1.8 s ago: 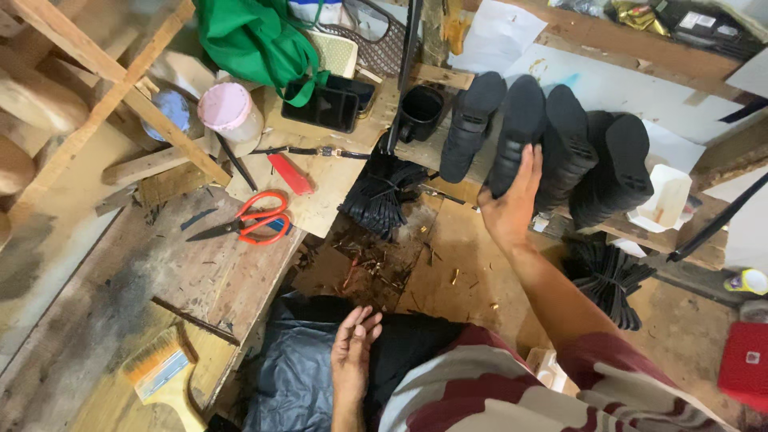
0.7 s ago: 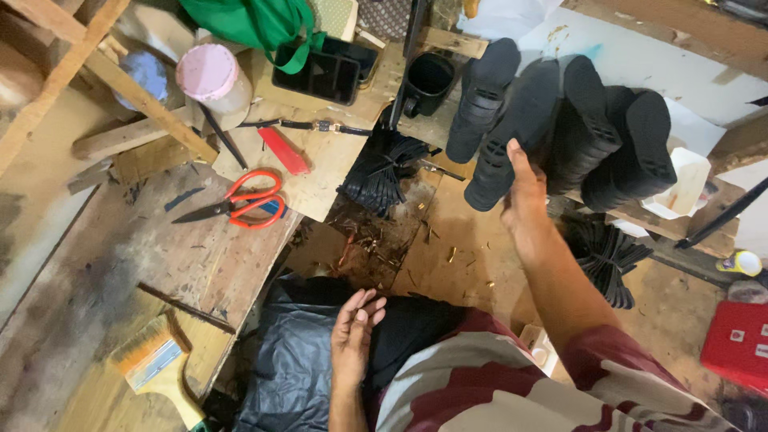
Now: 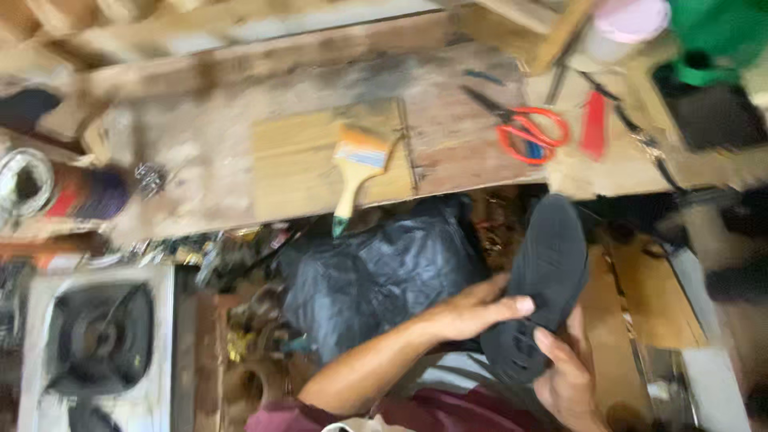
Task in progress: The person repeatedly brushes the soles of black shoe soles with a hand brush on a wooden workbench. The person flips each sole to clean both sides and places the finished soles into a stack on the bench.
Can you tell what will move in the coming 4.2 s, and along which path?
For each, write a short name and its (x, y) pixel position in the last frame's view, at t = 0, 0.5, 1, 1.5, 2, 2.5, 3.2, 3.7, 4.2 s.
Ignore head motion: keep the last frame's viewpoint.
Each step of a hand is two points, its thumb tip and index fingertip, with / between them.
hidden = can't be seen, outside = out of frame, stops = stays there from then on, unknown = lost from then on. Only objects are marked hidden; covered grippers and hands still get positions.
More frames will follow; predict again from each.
yellow paintbrush with green tip: (358, 170) (358, 170) (347, 154) (361, 158) (384, 133) (362, 138) (383, 141) (351, 189) (357, 157)
stack of black soles: (538, 288) (134, 196) (126, 177) (121, 170) (24, 188) stops
black shoe sole: hidden hidden hidden (178, 156) (256, 144) (347, 162) (360, 145) stops
left hand: (524, 304)/(526, 280) (226, 176)/(240, 180) (185, 167)/(208, 180) (193, 201)/(164, 184) (252, 201)/(233, 179) (346, 217)/(318, 180) (350, 209)/(321, 179) (348, 210)/(324, 177) (342, 202)/(316, 174)
right hand: (543, 335)/(551, 284) (364, 191)/(363, 153) (357, 189)/(345, 166) (360, 166)/(355, 137) (375, 137)/(380, 120) (355, 150)/(369, 147) (367, 160)/(371, 151) (347, 189)/(352, 180) (349, 169)/(367, 171)

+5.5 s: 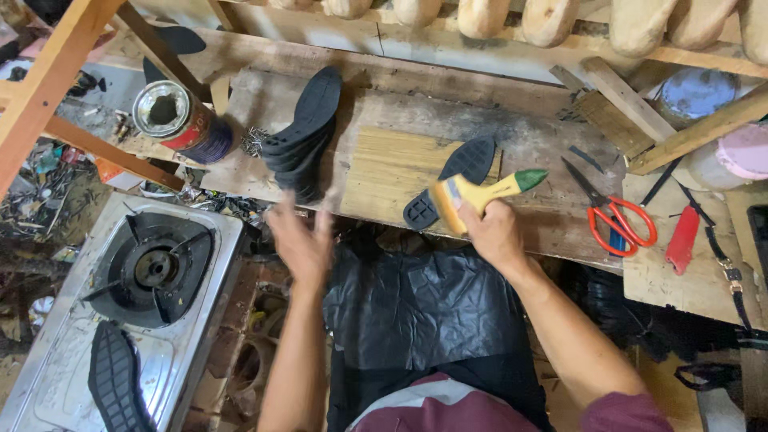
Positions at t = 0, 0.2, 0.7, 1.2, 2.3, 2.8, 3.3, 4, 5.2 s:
yellow paintbrush with green tip: (474, 197) (441, 193) (438, 182) (450, 211) (468, 143) (409, 208) (473, 122) (460, 160) (424, 180)
black shoe sole: (450, 180) (452, 179) (453, 181) (453, 184) (419, 202) (425, 182) (423, 196) (431, 215) (401, 204)
left hand: (328, 205)/(289, 188) (421, 239)/(398, 205) (423, 236)/(408, 203) (420, 240)/(408, 202) (389, 238)/(397, 234) (360, 230)/(397, 229) (387, 236)/(394, 233) (402, 269)/(410, 253) (385, 252)/(390, 243)
right hand: (455, 206)/(466, 212) (433, 201)/(434, 190) (454, 197)/(458, 193) (433, 228)/(440, 228) (456, 157)/(465, 167) (403, 223)/(406, 213) (457, 135)/(468, 144) (449, 173)/(456, 168) (425, 188)/(438, 192)

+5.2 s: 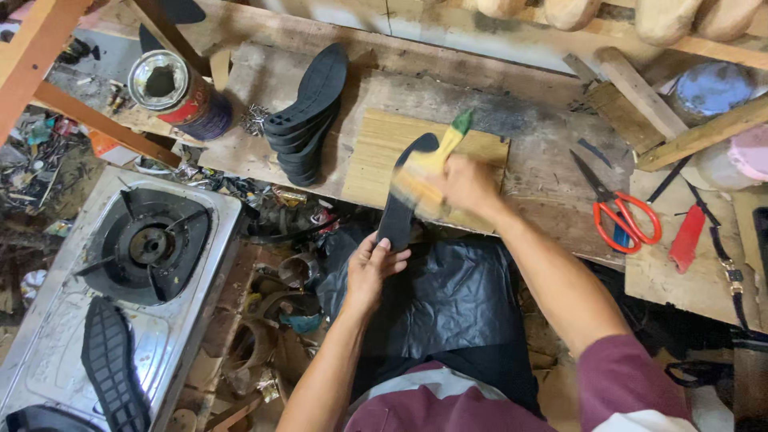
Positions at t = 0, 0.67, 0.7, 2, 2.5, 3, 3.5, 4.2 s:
yellow paintbrush with green tip: (428, 168) (372, 220) (369, 245) (432, 304) (422, 289) (443, 288) (442, 192) (433, 246)
black shoe sole: (403, 192) (409, 180) (406, 182) (572, 205) (562, 200) stops
black shoe sole: (312, 91) (312, 91) (312, 91) (312, 91) (312, 94) (337, 134) (416, 212) (433, 201)
left hand: (385, 240)/(390, 231) (374, 235)/(384, 225) (373, 235)/(383, 225) (536, 270)/(554, 236) (298, 139)/(272, 118) (333, 168)/(318, 151) (387, 257)/(380, 234) (391, 252)/(391, 227)
right hand: (429, 177)/(441, 182) (389, 230)/(393, 222) (379, 257)/(383, 247) (419, 305)/(424, 297) (419, 299)/(420, 292) (439, 295)/(437, 287) (439, 202)/(456, 208) (427, 245)/(432, 240)

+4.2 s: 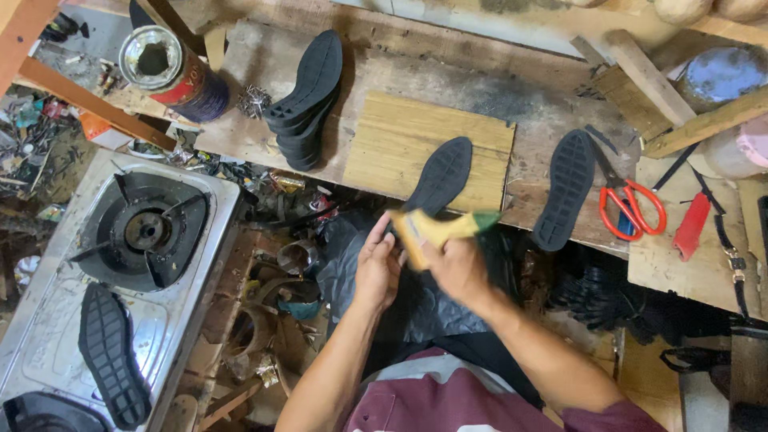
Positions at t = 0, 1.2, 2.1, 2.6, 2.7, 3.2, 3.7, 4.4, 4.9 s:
yellow paintbrush with green tip: (434, 233) (449, 236) (485, 139) (479, 110) (428, 167) (492, 116) (406, 274) (431, 205) (389, 199)
black shoe sole: (434, 187) (438, 190) (428, 196) (428, 195) (426, 197) (430, 199) (436, 195) (404, 179) (412, 189)
left hand: (391, 238)/(391, 214) (368, 222)/(398, 213) (385, 247)/(384, 221) (387, 242)/(387, 217) (388, 242)/(389, 218) (389, 235)/(392, 218) (369, 224)/(394, 214) (373, 232)/(375, 217) (370, 233)/(377, 222)
right hand: (428, 232)/(433, 226) (436, 251)/(441, 238) (467, 155)/(486, 165) (468, 132)/(479, 141) (434, 188)/(446, 192) (480, 125)/(495, 141) (406, 283)/(414, 273) (426, 216)/(424, 203) (387, 213)/(407, 214)

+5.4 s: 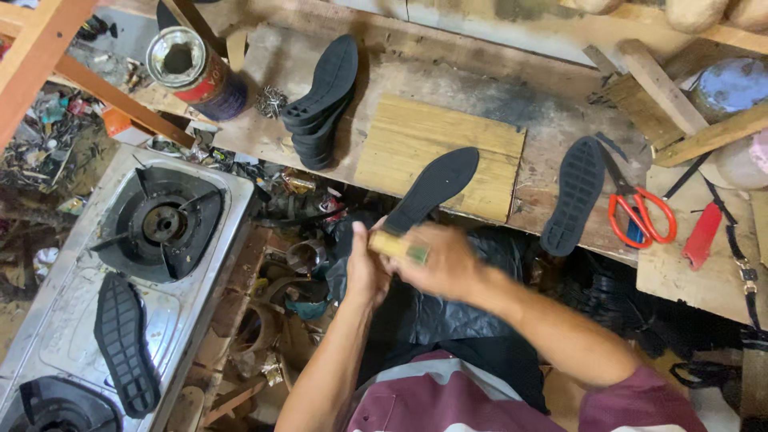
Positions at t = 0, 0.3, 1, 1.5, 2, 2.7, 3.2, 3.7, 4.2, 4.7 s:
yellow paintbrush with green tip: (394, 247) (428, 184) (445, 286) (442, 320) (442, 310) (439, 284) (469, 260) (492, 118) (454, 165) (455, 210)
black shoe sole: (430, 192) (426, 198) (444, 197) (582, 204) (581, 205) (582, 194) stops
black shoe sole: (325, 82) (325, 82) (325, 82) (325, 82) (325, 82) (330, 75) (407, 165) (423, 187) (427, 183) (440, 186)
left hand: (356, 225)/(390, 218) (387, 228)/(394, 215) (402, 226)/(401, 203) (543, 260)/(572, 243) (536, 267)/(561, 257) (339, 116)/(322, 88) (378, 206)/(366, 182) (386, 233)/(384, 211) (394, 229)/(391, 206) (396, 229)/(396, 206)
right hand: (396, 262)/(406, 253) (424, 190)/(435, 193) (440, 300)/(437, 285) (438, 310)/(447, 310) (430, 304)/(447, 311) (432, 295)/(436, 288) (461, 271)/(461, 256) (476, 128)/(486, 132) (447, 176)/(453, 168) (435, 228)/(445, 237)

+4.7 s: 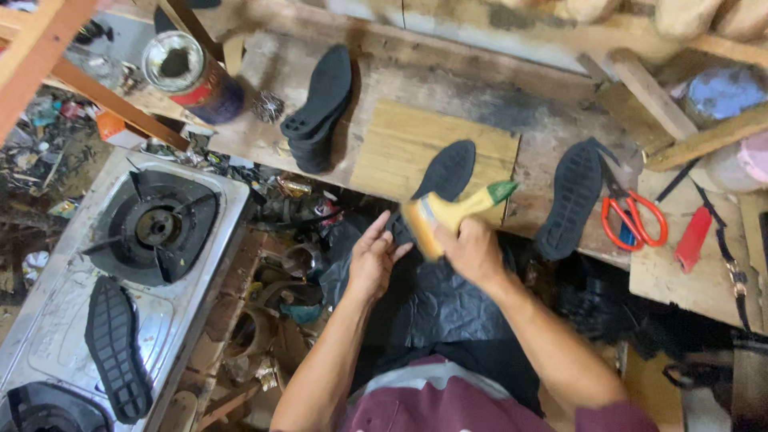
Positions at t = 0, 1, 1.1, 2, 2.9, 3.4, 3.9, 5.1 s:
yellow paintbrush with green tip: (449, 214) (446, 222) (435, 225) (449, 220) (458, 229) (461, 202) (405, 212) (459, 154)
black shoe sole: (434, 190) (445, 186) (450, 184) (450, 187) (449, 194) (426, 193) stops
left hand: (391, 233)/(391, 210) (385, 217)/(402, 206) (382, 212)/(404, 205) (390, 220)/(402, 208) (404, 237)/(394, 211) (390, 232)/(392, 219) (383, 226)/(391, 216) (390, 223)/(394, 210)
right hand: (429, 232)/(439, 240) (428, 242)/(437, 237) (428, 240)/(433, 232) (433, 236)/(434, 218) (454, 243)/(453, 228) (452, 213)/(449, 200) (420, 218)/(428, 213) (464, 171)/(471, 162)

